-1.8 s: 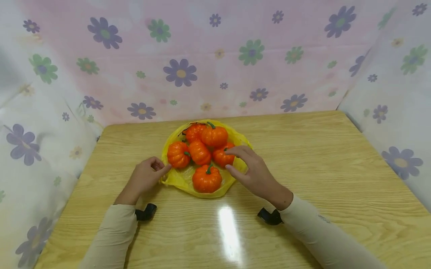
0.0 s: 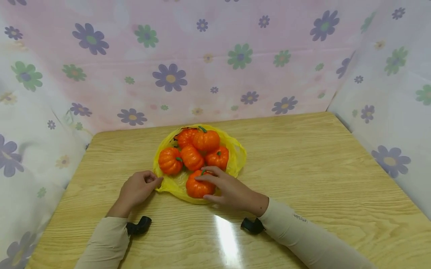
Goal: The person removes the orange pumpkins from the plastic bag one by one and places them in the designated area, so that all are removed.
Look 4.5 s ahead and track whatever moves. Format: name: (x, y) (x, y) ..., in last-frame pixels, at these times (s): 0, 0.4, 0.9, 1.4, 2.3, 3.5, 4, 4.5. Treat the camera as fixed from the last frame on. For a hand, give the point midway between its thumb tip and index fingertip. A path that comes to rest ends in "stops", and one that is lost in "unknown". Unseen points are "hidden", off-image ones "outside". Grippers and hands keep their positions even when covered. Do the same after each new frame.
small orange pumpkin: (200, 185) (202, 184) (203, 178) (209, 172) (231, 149) (253, 138) (256, 140) (257, 144)
right hand: (203, 190) (205, 189) (209, 184) (215, 178) (238, 154) (258, 140) (261, 141) (263, 144)

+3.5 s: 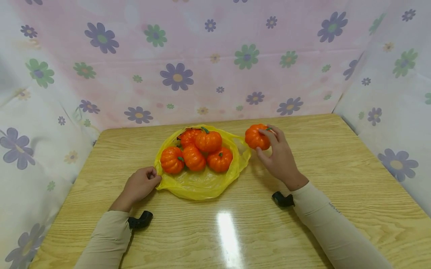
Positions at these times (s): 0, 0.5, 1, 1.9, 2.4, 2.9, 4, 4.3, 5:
small orange pumpkin: (258, 137) (261, 140) (262, 144) stops
right hand: (263, 140) (266, 141) (267, 144) (266, 146) (265, 146) (265, 139) (240, 141) (232, 141) (212, 137)

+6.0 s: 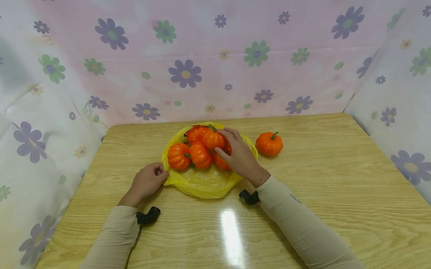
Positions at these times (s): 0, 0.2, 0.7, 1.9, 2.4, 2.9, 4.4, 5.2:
small orange pumpkin: (215, 139) (215, 139) (216, 141) (226, 142) (233, 142) (240, 143) (261, 133) (284, 126)
right hand: (221, 141) (221, 143) (222, 146) (234, 150) (240, 150) (248, 150) (269, 141) (291, 132)

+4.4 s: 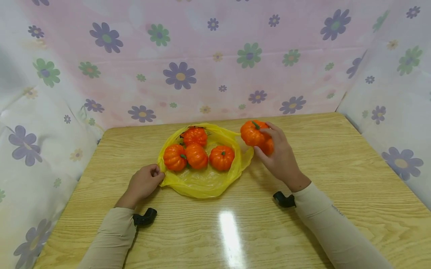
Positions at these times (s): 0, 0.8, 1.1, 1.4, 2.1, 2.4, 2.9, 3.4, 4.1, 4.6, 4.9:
small orange pumpkin: (255, 133) (277, 125) (284, 126) (288, 126) (291, 133) (289, 136) (288, 138) stops
right hand: (263, 140) (284, 131) (291, 130) (296, 131) (298, 133) (296, 136) (295, 138) (294, 134) (266, 142) (249, 144) (238, 145)

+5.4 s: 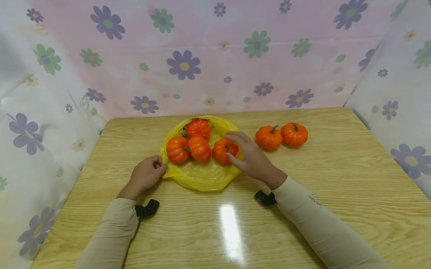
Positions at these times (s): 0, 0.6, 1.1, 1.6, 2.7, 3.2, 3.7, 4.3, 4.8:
small orange pumpkin: (225, 151) (225, 151) (225, 152) (225, 153) (228, 148) (237, 146) (250, 144) (260, 142) (264, 144)
right hand: (229, 146) (230, 152) (229, 154) (229, 156) (235, 153) (246, 152) (258, 150) (267, 148) (271, 148)

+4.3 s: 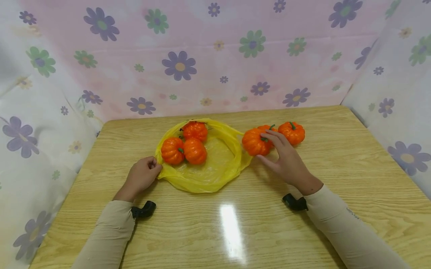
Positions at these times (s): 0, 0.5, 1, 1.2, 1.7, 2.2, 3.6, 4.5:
small orange pumpkin: (267, 134) (269, 131) (271, 125) stops
small orange pumpkin: (257, 142) (261, 144) (270, 144) (273, 142) stops
right hand: (264, 148) (268, 148) (277, 146) (279, 145) (282, 143) (282, 139) (260, 146) (239, 148)

